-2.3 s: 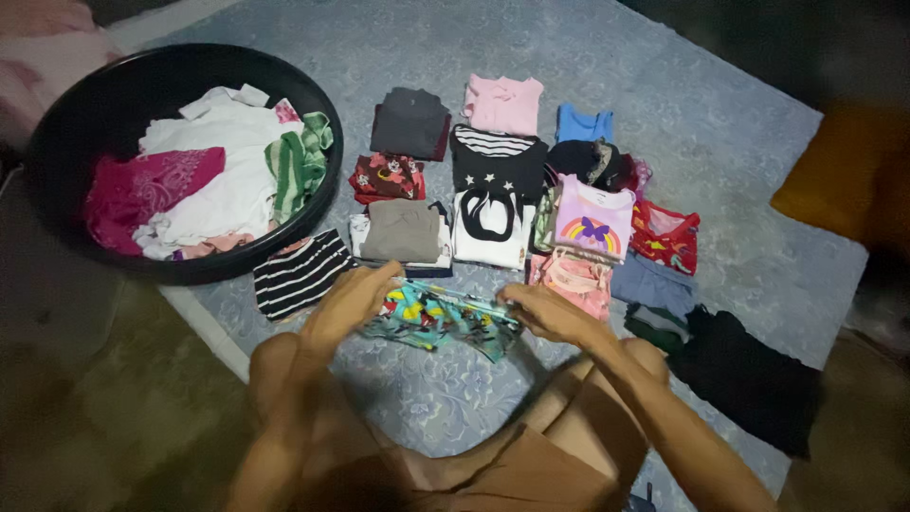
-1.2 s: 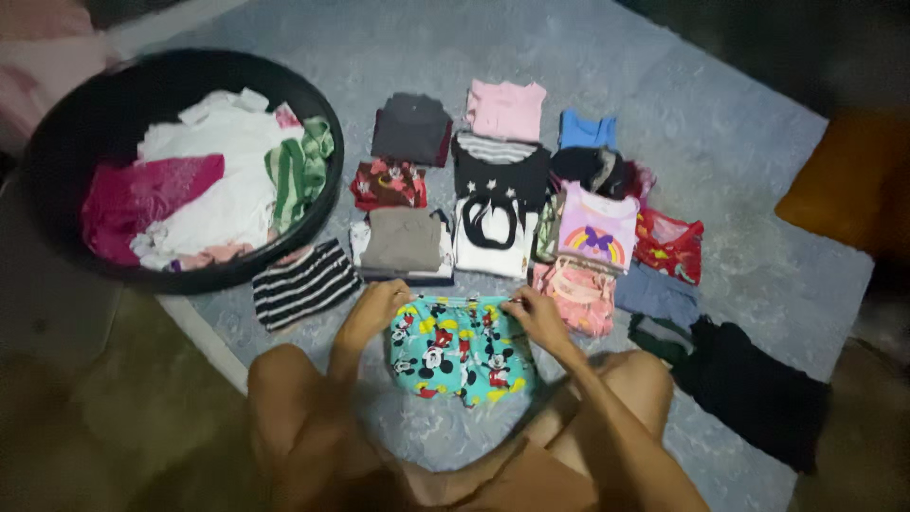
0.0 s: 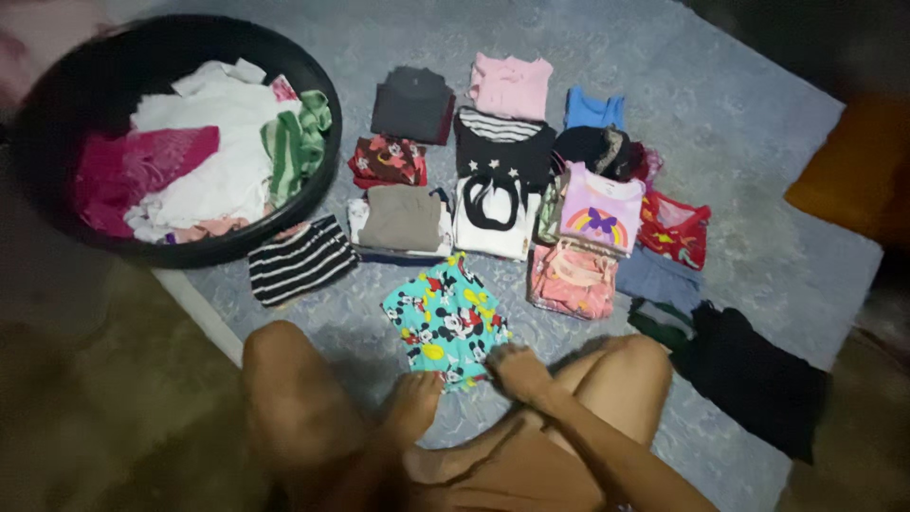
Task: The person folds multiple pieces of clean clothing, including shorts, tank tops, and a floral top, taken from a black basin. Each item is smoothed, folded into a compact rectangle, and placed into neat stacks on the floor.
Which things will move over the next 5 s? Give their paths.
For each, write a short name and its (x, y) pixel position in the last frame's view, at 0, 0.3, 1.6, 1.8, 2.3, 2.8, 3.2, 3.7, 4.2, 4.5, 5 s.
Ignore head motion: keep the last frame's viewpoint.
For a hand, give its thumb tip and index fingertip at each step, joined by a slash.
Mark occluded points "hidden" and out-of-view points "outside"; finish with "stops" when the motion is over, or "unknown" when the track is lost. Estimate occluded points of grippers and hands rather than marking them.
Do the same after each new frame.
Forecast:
turquoise Mickey Mouse shorts: (446, 324) (449, 331) (450, 311) (447, 314) (436, 340) (438, 338) (434, 335) (425, 330) (290, 260) (277, 260) (278, 249)
left hand: (432, 393)/(439, 381) (416, 394)/(419, 388) (396, 323)/(385, 314) (395, 330)/(395, 315) (423, 299)/(414, 303) (431, 327)/(417, 316) (426, 310)/(418, 310) (409, 323)/(397, 324) (273, 268)/(268, 275) (258, 265)/(249, 271) (287, 272)/(284, 248)
right hand: (498, 376)/(493, 364) (519, 381)/(502, 369) (405, 373)/(415, 343) (412, 364)/(415, 348) (464, 330)/(460, 336) (460, 346)/(472, 327) (446, 335)/(464, 326) (440, 334)/(457, 312) (327, 253)/(333, 226) (311, 243)/(316, 222) (303, 257)/(289, 241)

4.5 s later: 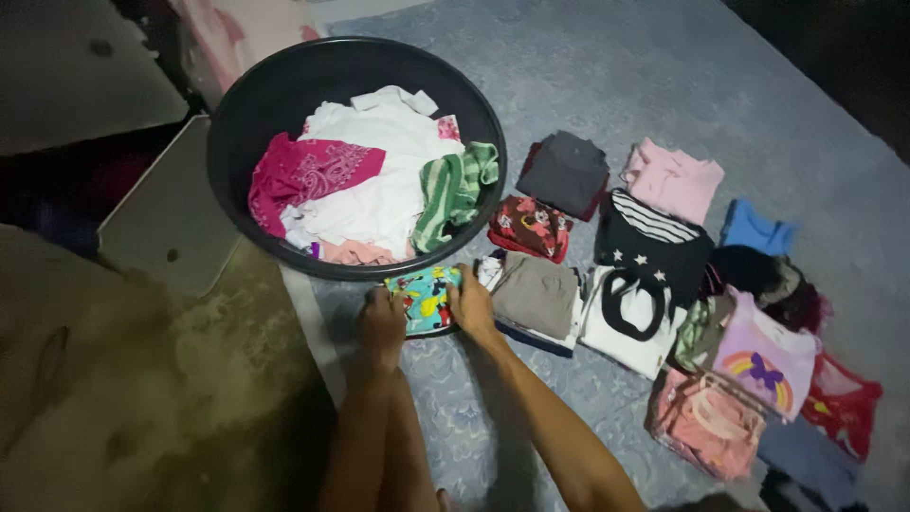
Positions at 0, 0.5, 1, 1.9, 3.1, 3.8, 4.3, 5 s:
white ruffled top: (381, 196) (381, 196) (381, 196) (394, 150) (644, 333) (579, 427) (578, 440) (609, 410)
left hand: (399, 293)/(387, 295) (420, 308)/(425, 283) (436, 303)/(437, 296) (383, 54)/(383, 53) (654, 146)/(630, 159) (591, 496)/(600, 489) (484, 447)/(486, 444) (565, 366)/(572, 356)
right hand: (450, 286)/(460, 266) (440, 299)/(433, 279) (457, 310)/(450, 292) (491, 310)/(484, 309) (685, 399)/(682, 360) outside outside outside/(793, 504)

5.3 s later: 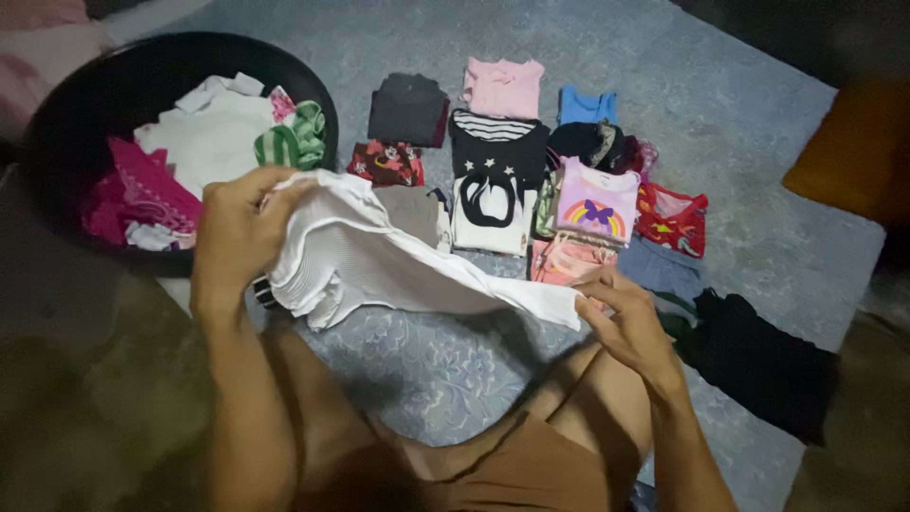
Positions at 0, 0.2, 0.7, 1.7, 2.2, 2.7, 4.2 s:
white ruffled top: (405, 267) (410, 278) (447, 298) (454, 302) (467, 278) (463, 273) (465, 298)
left hand: (309, 186)/(312, 175) (337, 196)/(340, 188) (427, 272)/(412, 256) (398, 261)/(407, 267) (451, 268)/(439, 243) (437, 243)/(433, 213) (424, 269)/(420, 255)
right hand: (582, 304)/(577, 293) (555, 312)/(554, 319) (500, 274)/(489, 277) (519, 277)/(526, 275) (570, 229)/(559, 223) (503, 278)/(497, 273) (516, 284)/(504, 273)

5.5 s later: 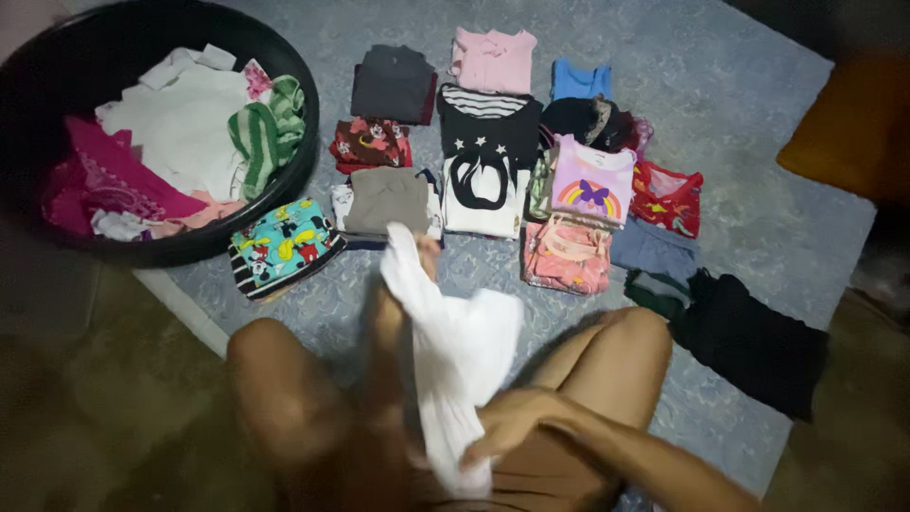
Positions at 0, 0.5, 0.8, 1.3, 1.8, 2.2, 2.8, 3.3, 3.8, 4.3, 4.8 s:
white ruffled top: (458, 356) (453, 265) (484, 261) (473, 307) (418, 293) (446, 262) (461, 273) (448, 253) (459, 283) (458, 285) (456, 293)
left hand: (426, 269)/(427, 262) (358, 268)/(351, 264) (366, 291)/(371, 288) (380, 303)/(395, 307) (326, 222)/(324, 221) (308, 251)/(340, 240) (318, 296)/(327, 289) (229, 208)/(248, 204) (460, 244)/(473, 230) (384, 345)/(375, 313) (365, 289)/(358, 295)
right hand: (497, 309)/(480, 312) (552, 315)/(544, 305) (586, 263)/(582, 251) (589, 308)/(566, 294) (581, 356)/(578, 347) (592, 242)/(602, 260) (680, 232)/(680, 213) (652, 240)/(642, 203) (555, 264)/(552, 261) (477, 328)/(472, 309) (433, 279)/(434, 282)

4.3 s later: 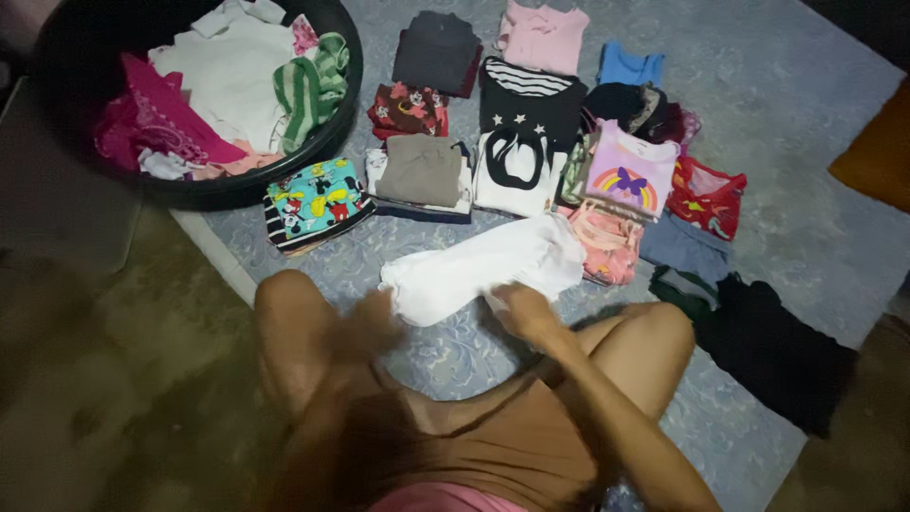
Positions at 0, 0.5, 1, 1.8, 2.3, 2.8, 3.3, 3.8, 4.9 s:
white ruffled top: (483, 267) (482, 276) (494, 270) (500, 262) (493, 262) (477, 267) (481, 279) (466, 282) (473, 285)
left hand: (405, 321)/(398, 288) (391, 263)/(383, 269) (415, 235)/(410, 234) (415, 235)/(407, 222) (420, 226)/(408, 212) (416, 224)/(406, 214) (470, 268)/(462, 261) (383, 255)/(383, 260) (391, 253)/(379, 252)
right hand: (499, 312)/(496, 293) (460, 260)/(460, 263) (445, 273)/(444, 264) (450, 266)/(454, 256) (456, 274)/(450, 274) (493, 238)/(491, 245) (483, 234)/(477, 236) (516, 254)/(526, 244) (543, 257)/(532, 237)

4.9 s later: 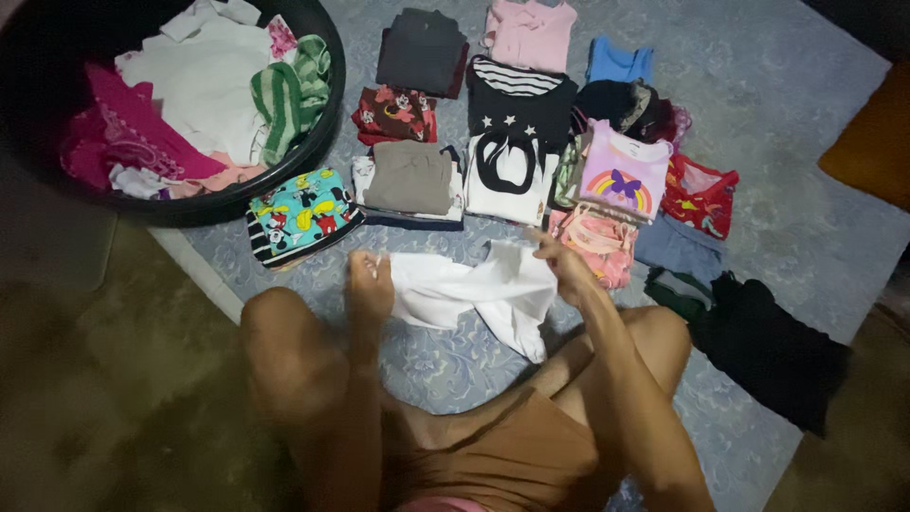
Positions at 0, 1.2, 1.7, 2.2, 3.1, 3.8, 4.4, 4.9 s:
white ruffled top: (469, 287) (553, 179) (488, 178) (522, 157) (482, 292) (486, 273) (478, 297) (483, 273)
left hand: (384, 257)/(372, 256) (345, 158)/(337, 134) (303, 78)/(319, 63) (280, 53)/(303, 31) (326, 166)/(329, 157) (359, 388)/(378, 360) (386, 380)/(401, 361) (231, 315)/(279, 273)
right hand: (540, 256)/(529, 236) (775, 117)/(787, 109) (746, 103)/(763, 103) (831, 70)/(799, 55) (706, 206)/(694, 184) (641, 354)/(620, 338) (598, 354)/(581, 346) (767, 309)/(735, 296)

